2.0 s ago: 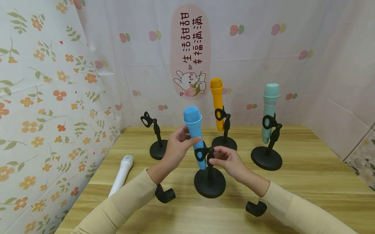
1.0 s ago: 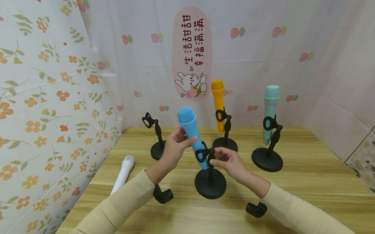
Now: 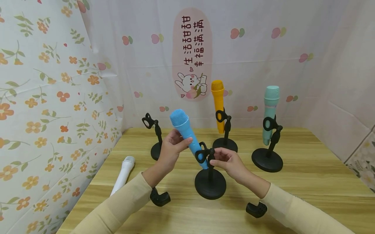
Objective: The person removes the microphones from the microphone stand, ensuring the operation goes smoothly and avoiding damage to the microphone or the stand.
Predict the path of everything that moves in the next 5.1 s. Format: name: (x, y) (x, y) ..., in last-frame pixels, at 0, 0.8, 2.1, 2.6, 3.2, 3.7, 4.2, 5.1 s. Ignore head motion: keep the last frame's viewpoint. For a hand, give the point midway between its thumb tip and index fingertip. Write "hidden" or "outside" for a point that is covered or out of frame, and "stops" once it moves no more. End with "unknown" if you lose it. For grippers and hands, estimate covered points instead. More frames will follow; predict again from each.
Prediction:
blue toy microphone: (190, 138) (184, 139) (177, 154) (171, 161) (165, 171) (158, 177) (153, 182) (147, 190)
black microphone stand: (210, 170) (210, 170) (209, 164) (207, 157) (203, 146) (200, 140) (197, 136) (194, 134)
left hand: (191, 133) (184, 133) (177, 141) (173, 147) (167, 156) (162, 162) (158, 168) (153, 175)
right hand: (212, 159) (213, 159) (212, 152) (209, 145) (205, 135) (202, 128) (199, 123) (194, 122)

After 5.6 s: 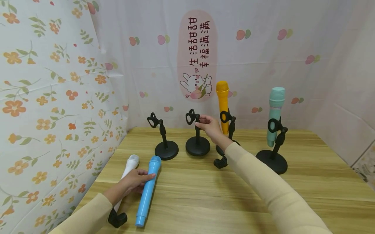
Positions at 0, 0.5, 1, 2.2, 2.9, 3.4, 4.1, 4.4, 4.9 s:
left hand: (153, 176) (153, 176) (154, 178) (154, 178) (154, 179) (153, 178) (152, 175) (153, 172) (156, 164)
right hand: (198, 121) (197, 121) (198, 121) (197, 122) (197, 123) (197, 122) (199, 123) (200, 124) (203, 127)

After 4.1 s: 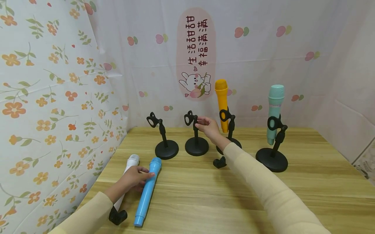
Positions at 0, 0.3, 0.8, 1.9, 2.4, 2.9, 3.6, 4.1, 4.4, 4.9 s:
left hand: (152, 175) (153, 172) (156, 163) (190, 145) (198, 138) (208, 127) (216, 112) (221, 105) (224, 101) (224, 98)
right hand: (198, 121) (199, 123) (203, 126) (221, 129) (235, 125) (239, 121) (239, 119) (236, 118) stops

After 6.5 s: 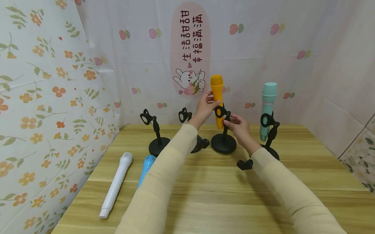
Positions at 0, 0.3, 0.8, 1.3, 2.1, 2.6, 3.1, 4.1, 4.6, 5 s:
yellow toy microphone: (219, 101) (219, 102) (218, 103) (216, 106) (213, 115) (211, 121) (210, 126) (208, 132) stops
black microphone stand: (225, 130) (226, 131) (225, 135) (225, 139) (223, 148) (222, 155) (220, 161) (219, 166) stops
left hand: (220, 96) (220, 97) (219, 98) (218, 102) (215, 110) (213, 116) (211, 121) (209, 128) stops
right hand: (227, 117) (229, 118) (227, 122) (226, 126) (224, 136) (223, 142) (222, 146) (220, 152) stops

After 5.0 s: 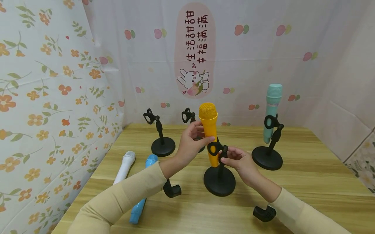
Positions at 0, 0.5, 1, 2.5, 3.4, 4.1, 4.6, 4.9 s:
yellow toy microphone: (211, 133) (211, 133) (211, 134) (210, 133) (208, 130) (204, 128) (202, 128) (200, 128)
left hand: (213, 130) (213, 129) (214, 129) (212, 128) (209, 125) (205, 124) (203, 124) (202, 124)

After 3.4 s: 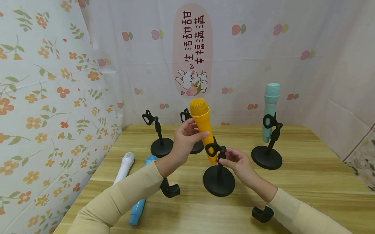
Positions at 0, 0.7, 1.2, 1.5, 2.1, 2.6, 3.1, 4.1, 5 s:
yellow toy microphone: (206, 130) (202, 128) (200, 128) (198, 128) (198, 129) (194, 128) (190, 128) (179, 132) (182, 143)
left hand: (207, 125) (203, 124) (200, 124) (199, 124) (197, 126) (193, 124) (188, 124) (176, 124) (181, 133)

